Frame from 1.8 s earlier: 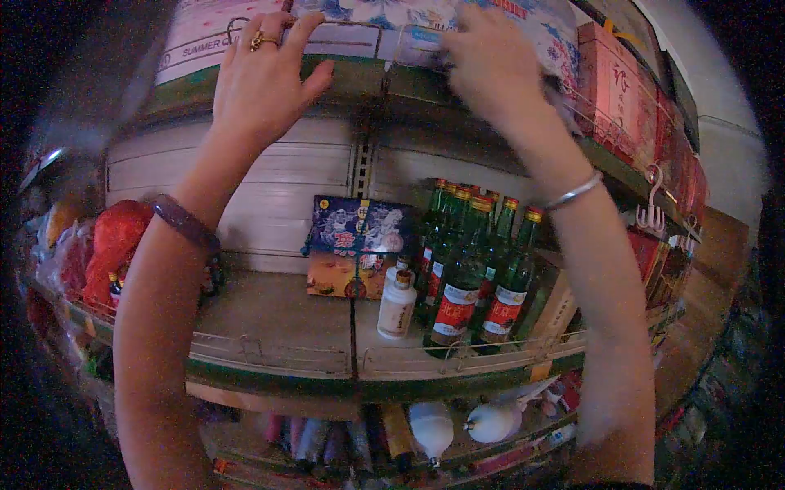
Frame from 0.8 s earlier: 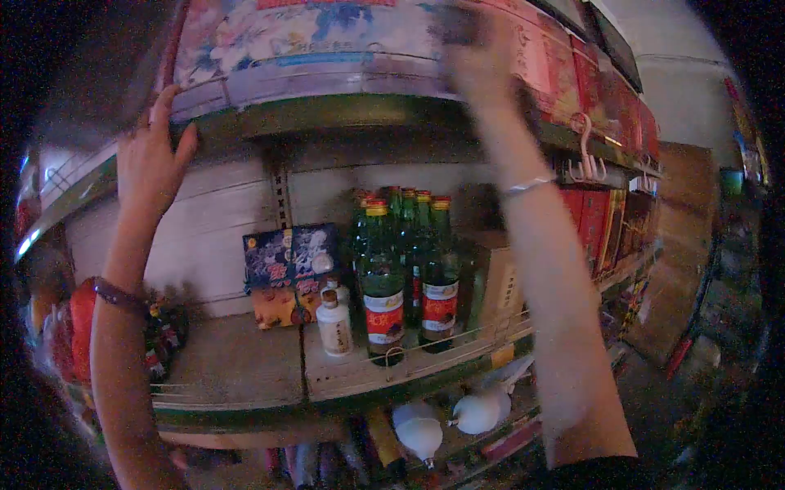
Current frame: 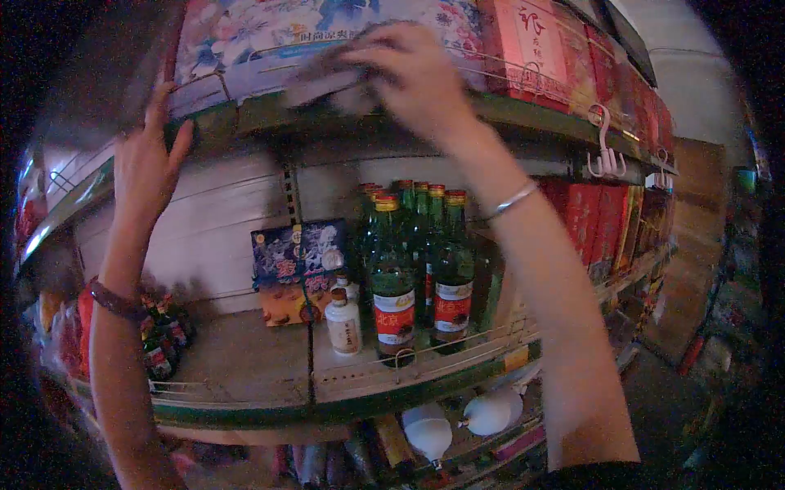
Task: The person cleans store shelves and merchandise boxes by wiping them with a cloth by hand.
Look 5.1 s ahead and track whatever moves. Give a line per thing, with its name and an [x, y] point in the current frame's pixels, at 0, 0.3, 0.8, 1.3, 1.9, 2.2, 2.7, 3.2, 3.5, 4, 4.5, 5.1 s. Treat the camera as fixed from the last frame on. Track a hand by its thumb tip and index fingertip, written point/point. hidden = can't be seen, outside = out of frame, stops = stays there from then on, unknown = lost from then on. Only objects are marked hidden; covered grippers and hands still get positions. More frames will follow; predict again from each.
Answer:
gray cleaning cloth: [343, 73] [446, 41] [391, 71] [376, 80] [388, 90] [406, 101] [418, 101] [416, 111] [401, 100] [413, 111] [415, 115] [458, 78]
right hand: [379, 73]/[352, 52] [430, 53]/[419, 32] [395, 73]/[392, 60] [384, 53]/[381, 47] [391, 56]/[392, 45] [390, 56]/[392, 44] [395, 55]/[400, 45] [390, 60]/[400, 47] [383, 54]/[389, 45] [387, 59]/[391, 49] [388, 55]/[390, 45] [447, 51]/[461, 37]

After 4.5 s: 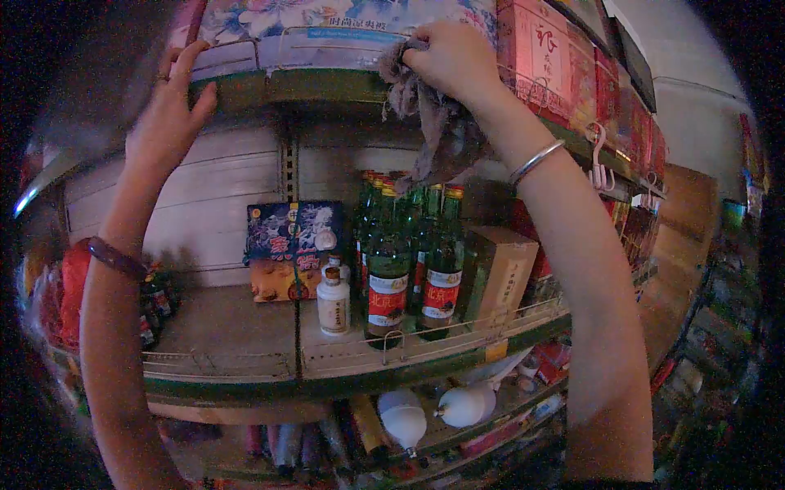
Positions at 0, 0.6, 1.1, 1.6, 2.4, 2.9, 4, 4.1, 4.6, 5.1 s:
gray cleaning cloth: [432, 113] [475, 85] [516, 136] [484, 148] [544, 476] outside [688, 385] [688, 377] [673, 305] [697, 218]
left hand: [202, 82]/[201, 40] [205, 80]/[202, 38] [191, 89]/[182, 59] [184, 81]/[185, 43] outside/[439, 484] outside [695, 385]/[693, 381] [694, 372]/[692, 371] [677, 311]/[671, 307] [698, 219]/[697, 208]
right hand: [417, 54]/[418, 44] [470, 59]/[484, 48] [525, 118]/[521, 95] [514, 82]/[505, 68] [536, 460]/[534, 428] outside [700, 385]/[700, 378] [700, 375]/[700, 370] [693, 307]/[693, 303] [691, 223]/[693, 217]

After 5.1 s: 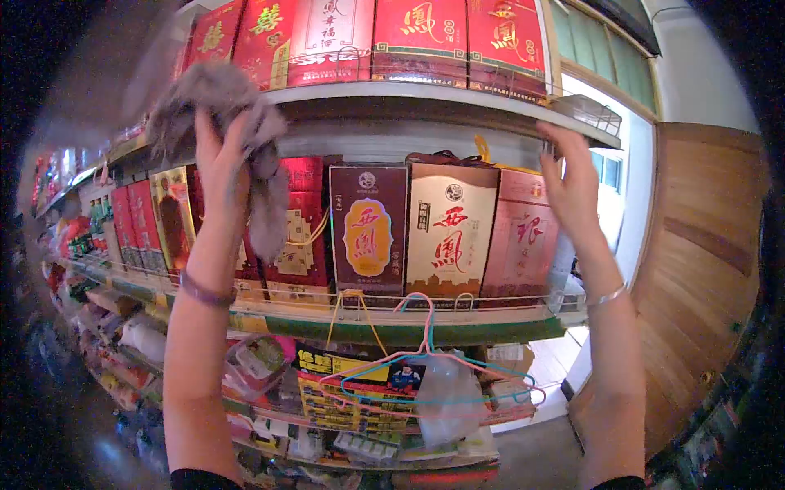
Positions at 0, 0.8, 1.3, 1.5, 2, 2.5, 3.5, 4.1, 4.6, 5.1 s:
gray cleaning cloth: [227, 116] [378, 59] [460, 65] [357, 59] [481, 72] [369, 45] [486, 61] [457, 59] [338, 50] [313, 65]
left hand: [243, 112]/[230, 89] [381, 74]/[371, 63] [452, 76]/[450, 77] [365, 72]/[360, 64] [474, 81]/[467, 77] [378, 55]/[369, 45] [482, 69]/[480, 62] [453, 65]/[448, 62] [334, 54]/[326, 48] [317, 73]/[302, 67]
right hand: [547, 156]/[545, 129] [524, 90]/[524, 85] stops

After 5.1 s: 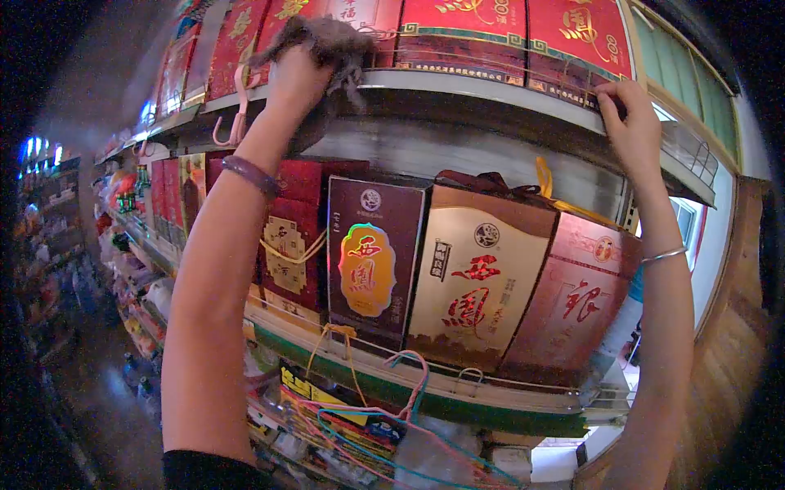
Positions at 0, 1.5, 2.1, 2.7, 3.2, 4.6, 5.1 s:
gray cleaning cloth: [329, 51] [338, 54] [341, 47] [346, 66] [343, 69] [329, 57] [249, 80]
left hand: [331, 61]/[318, 54] [336, 48]/[338, 31] [332, 33]/[329, 19] [373, 43]/[348, 22] [377, 47]/[349, 28] [335, 68]/[333, 63] [253, 85]/[249, 84]

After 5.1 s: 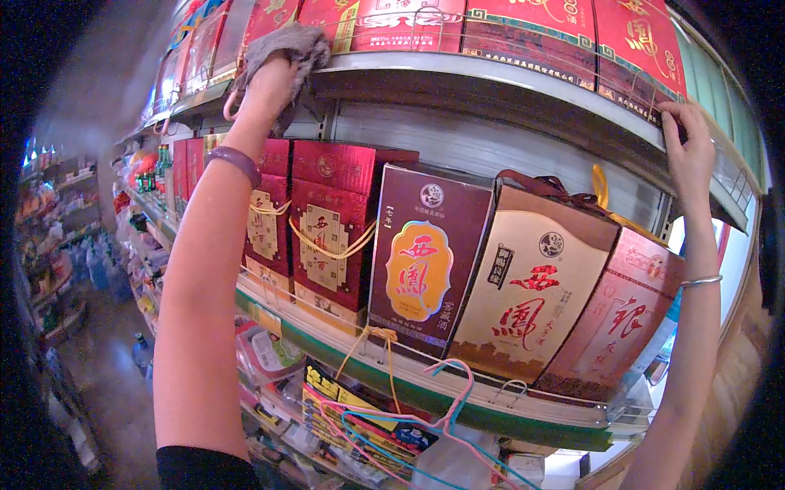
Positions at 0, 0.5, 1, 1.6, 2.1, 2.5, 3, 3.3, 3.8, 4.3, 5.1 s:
gray cleaning cloth: [290, 55] [359, 47] [294, 36] [318, 34] [290, 33] [341, 32] [492, 26] [546, 50] [632, 65] [728, 152] [726, 155]
left hand: [294, 61]/[289, 59] [360, 57]/[355, 54] [305, 37]/[312, 22] [310, 32]/[309, 32] [287, 35]/[283, 33] [346, 28]/[355, 13] [474, 26]/[480, 20] [546, 51]/[573, 45] [629, 73]/[626, 65] [721, 147]/[718, 139] [719, 146]/[716, 137]
right hand: [668, 113]/[667, 108] [667, 111]/[666, 106] [669, 114]/[668, 108] [667, 110]/[667, 106] [669, 113]/[667, 107] [667, 112]/[667, 107] [675, 117]/[671, 110] [726, 172]/[726, 149] [746, 183]/[744, 164] stops

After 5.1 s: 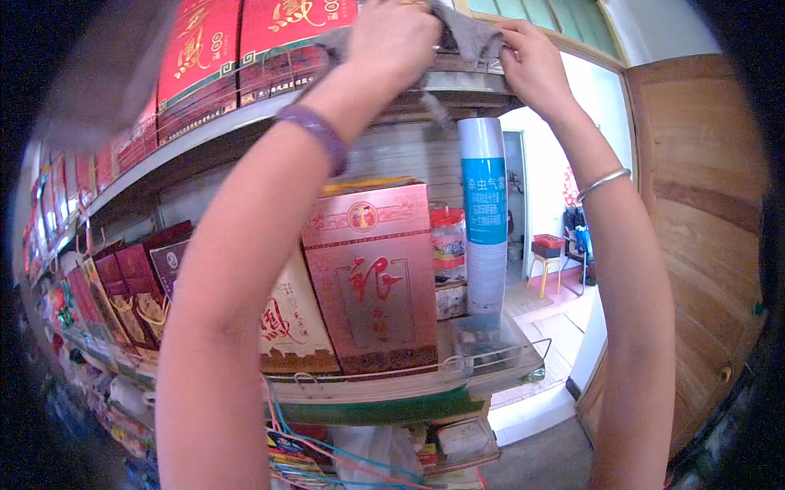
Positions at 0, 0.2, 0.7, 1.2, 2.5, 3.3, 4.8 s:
gray cleaning cloth: [439, 37] [291, 57] [479, 35] [499, 45] [497, 55] [498, 50] [507, 51]
left hand: [419, 35]/[414, 29] [285, 53]/[288, 43] [479, 47]/[467, 33] [518, 48]/[490, 24] [511, 54]/[492, 27] [517, 44]/[485, 21] [531, 56]/[495, 27]
right hand: [506, 46]/[491, 32] [516, 40]/[494, 20] [550, 51]/[544, 19] [544, 77]/[538, 59] [557, 95]/[546, 70] [559, 83]/[551, 63] [642, 226]/[640, 209]

